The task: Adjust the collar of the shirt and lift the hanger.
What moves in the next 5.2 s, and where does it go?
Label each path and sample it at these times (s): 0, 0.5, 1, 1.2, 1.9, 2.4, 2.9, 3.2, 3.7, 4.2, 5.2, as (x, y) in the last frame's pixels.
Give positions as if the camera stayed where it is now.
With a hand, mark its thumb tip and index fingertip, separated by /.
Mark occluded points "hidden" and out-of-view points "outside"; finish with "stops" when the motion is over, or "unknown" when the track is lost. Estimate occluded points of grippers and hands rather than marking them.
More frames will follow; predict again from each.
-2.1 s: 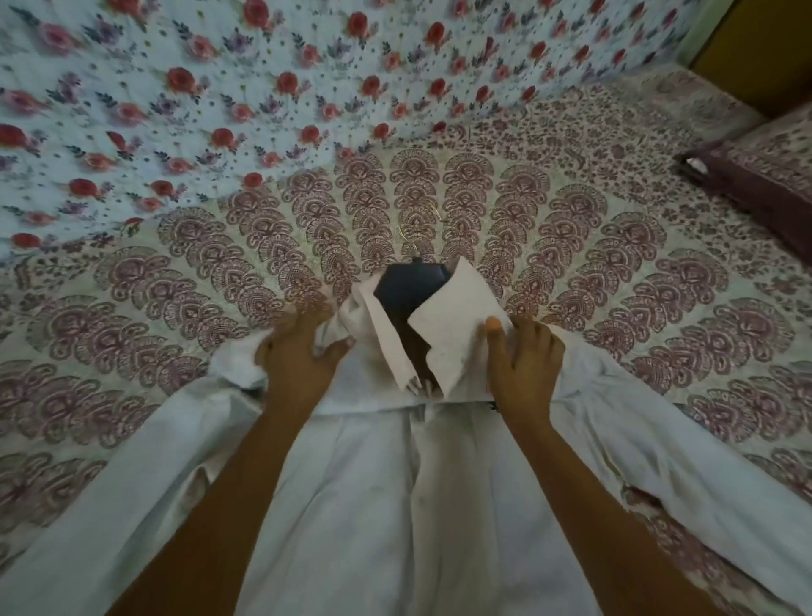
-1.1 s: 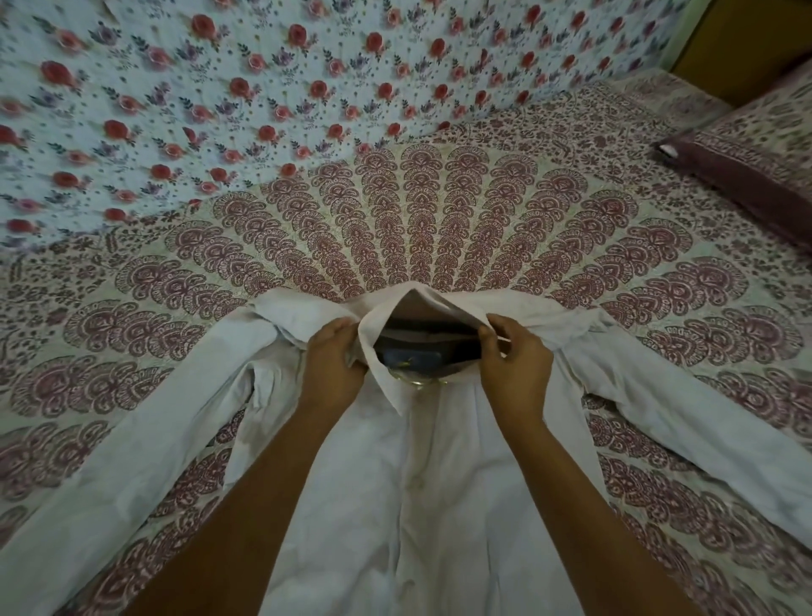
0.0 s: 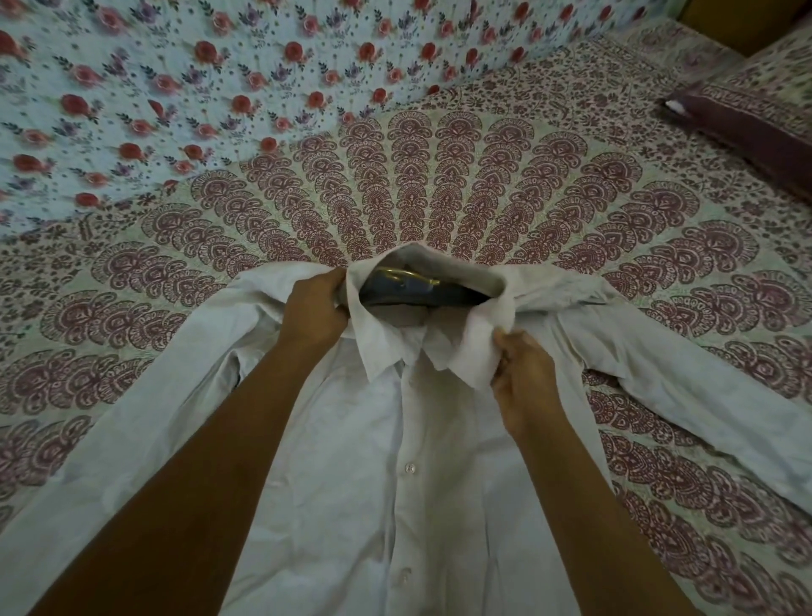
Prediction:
off-white button-up shirt: (409, 483) (411, 470) (409, 464) (410, 466) (406, 482) (407, 488) (409, 492) (407, 495) outside hidden hidden
black hanger with metal hook: (412, 290) (412, 279) (413, 275) (412, 275) (402, 271) (405, 259) (407, 256) (404, 258) (406, 308) hidden hidden
left hand: (350, 292)/(351, 287) (353, 285)/(353, 277) (363, 277)/(365, 291) (327, 273)/(341, 282) (304, 282)/(324, 286) (335, 318)/(356, 312) (316, 322)/(312, 303) (371, 289)/(357, 237) (368, 360)/(335, 318) unknown
right hand: (491, 336)/(478, 337) (453, 318)/(481, 270) (460, 281)/(464, 262) (460, 280)/(465, 263) (461, 268)/(467, 253) (461, 260)/(462, 255) (465, 258)/(465, 254) (467, 259)/(465, 254) (506, 357)/(514, 289) unknown

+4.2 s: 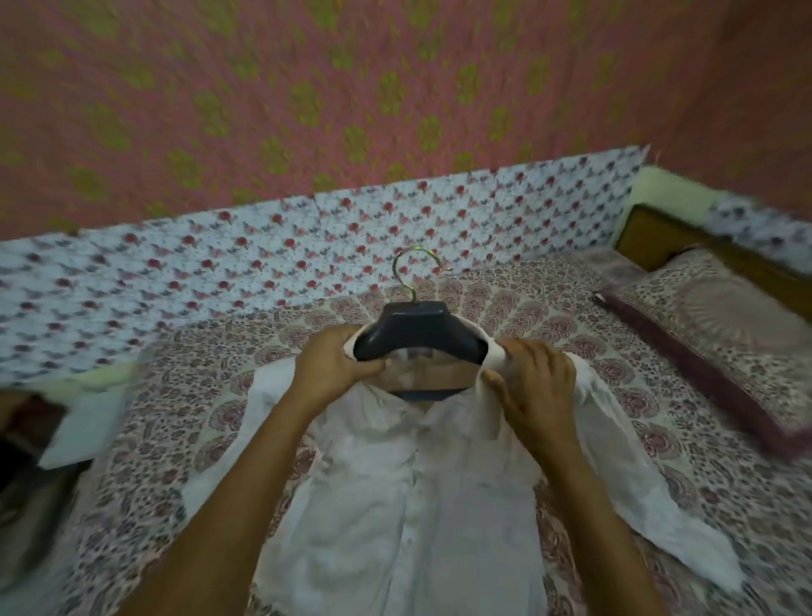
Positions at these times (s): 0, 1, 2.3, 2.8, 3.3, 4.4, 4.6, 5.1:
off-white button-up shirt: (412, 514) (315, 615) (336, 557) (419, 543) (425, 570) (506, 593) (500, 609) outside
black hanger with metal hook: (416, 330) outside hidden hidden hidden outside outside outside
left hand: (392, 364)/(375, 353) outside unknown
right hand: (488, 363)/(498, 341) outside/(783, 52) outside outside unknown

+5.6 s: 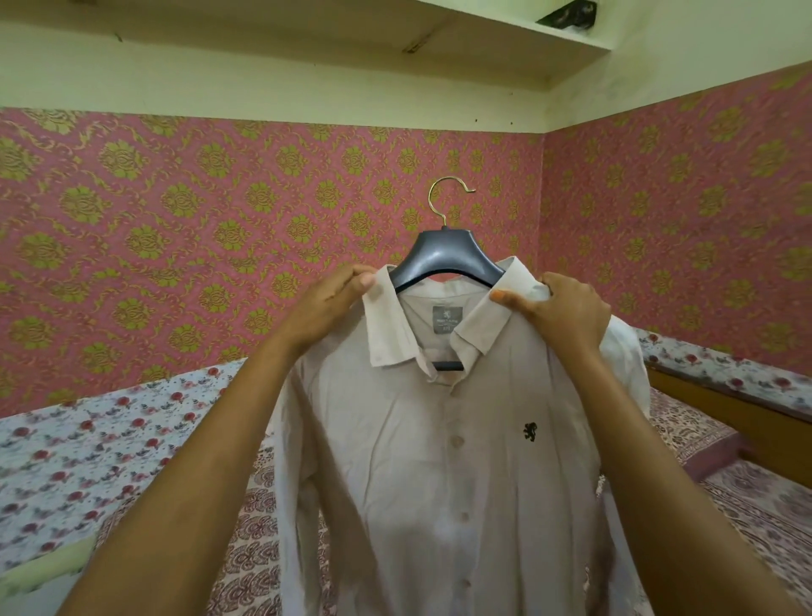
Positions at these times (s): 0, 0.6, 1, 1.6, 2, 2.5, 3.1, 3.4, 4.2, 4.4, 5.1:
off-white button-up shirt: (457, 480) (424, 466) (418, 499) (411, 543) (521, 576) outside hidden hidden hidden hidden hidden
black hanger with metal hook: (445, 257) (430, 247) (436, 261) (413, 286) (541, 260) outside hidden hidden hidden hidden hidden
left hand: (373, 279)/(382, 279) (392, 290)/(374, 291) (392, 311)/(381, 296) (362, 334)/(336, 343) (481, 317)/(451, 316) outside unknown
right hand: (488, 290)/(540, 307) (479, 292)/(538, 299) (495, 272)/(500, 298) (498, 344)/(502, 335) (637, 334)/(708, 365) unknown

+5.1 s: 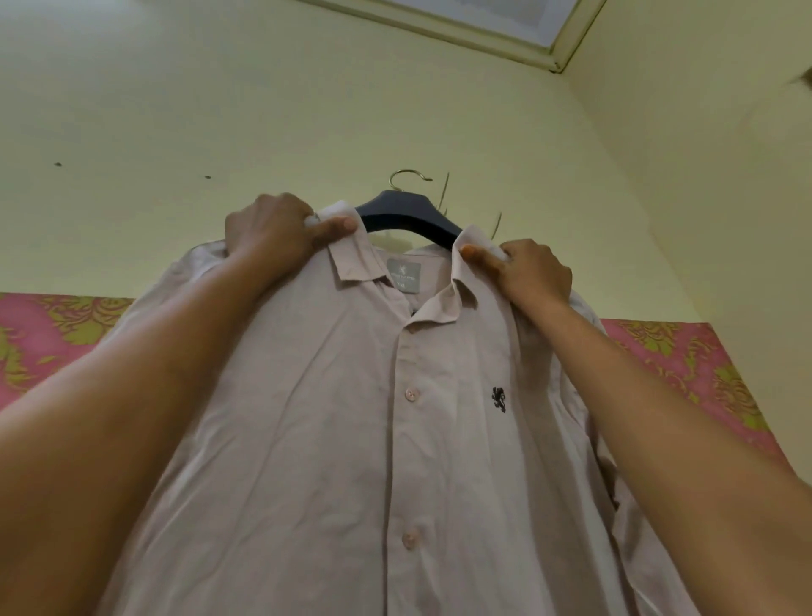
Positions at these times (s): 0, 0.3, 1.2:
off-white button-up shirt: (406, 464) (417, 441) (466, 476)
black hanger with metal hook: (402, 213) (417, 220) (451, 237)
left hand: (352, 216)/(305, 243) (378, 209)/(328, 232) (405, 237)/(360, 259)
right hand: (463, 241)/(502, 278) (474, 241)/(514, 275) (512, 269)/(538, 280)

